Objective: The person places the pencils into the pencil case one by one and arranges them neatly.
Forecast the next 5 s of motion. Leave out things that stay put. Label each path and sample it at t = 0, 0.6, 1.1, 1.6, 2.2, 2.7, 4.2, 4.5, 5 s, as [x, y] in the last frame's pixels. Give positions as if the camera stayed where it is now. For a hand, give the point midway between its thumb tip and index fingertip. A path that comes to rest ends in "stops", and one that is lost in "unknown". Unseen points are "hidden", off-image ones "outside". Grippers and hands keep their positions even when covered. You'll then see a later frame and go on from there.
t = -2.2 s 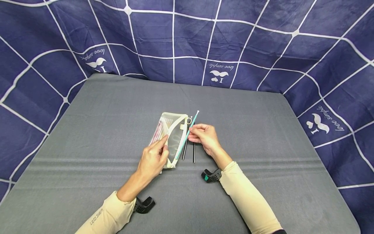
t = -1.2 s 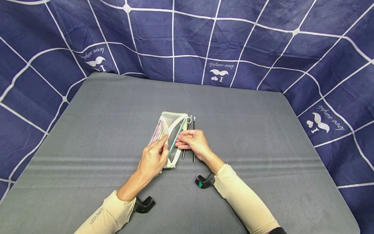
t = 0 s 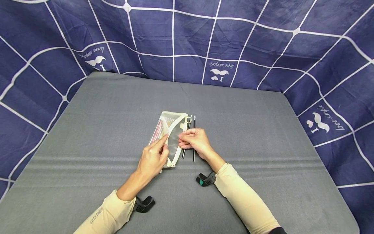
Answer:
black pencil with white tip: [194, 140] [194, 140] [194, 140] [194, 140] [194, 140] [195, 138] [193, 131] [190, 132] [181, 138]
right hand: [176, 137] [186, 132] [192, 132] [190, 133] [192, 134] [193, 134] [195, 127] [191, 128] [181, 133]

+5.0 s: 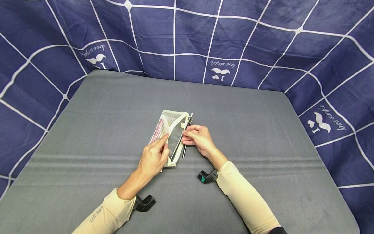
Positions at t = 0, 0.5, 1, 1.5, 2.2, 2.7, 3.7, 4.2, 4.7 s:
black pencil with white tip: [188, 136] [188, 136] [188, 136] [188, 136] [188, 136] [188, 136] [191, 137] [192, 135] [194, 129]
right hand: [182, 133] [177, 135] [176, 136] [174, 136] [185, 131] [186, 134] [189, 138] [190, 136] [192, 129]

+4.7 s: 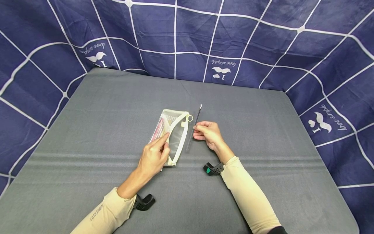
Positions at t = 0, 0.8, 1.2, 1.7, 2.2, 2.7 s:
black pencil with white tip: [194, 128] [189, 129] [185, 132] [181, 134] [178, 136] hidden
right hand: [193, 128] [188, 129] [184, 131] [178, 137] [174, 140] unknown

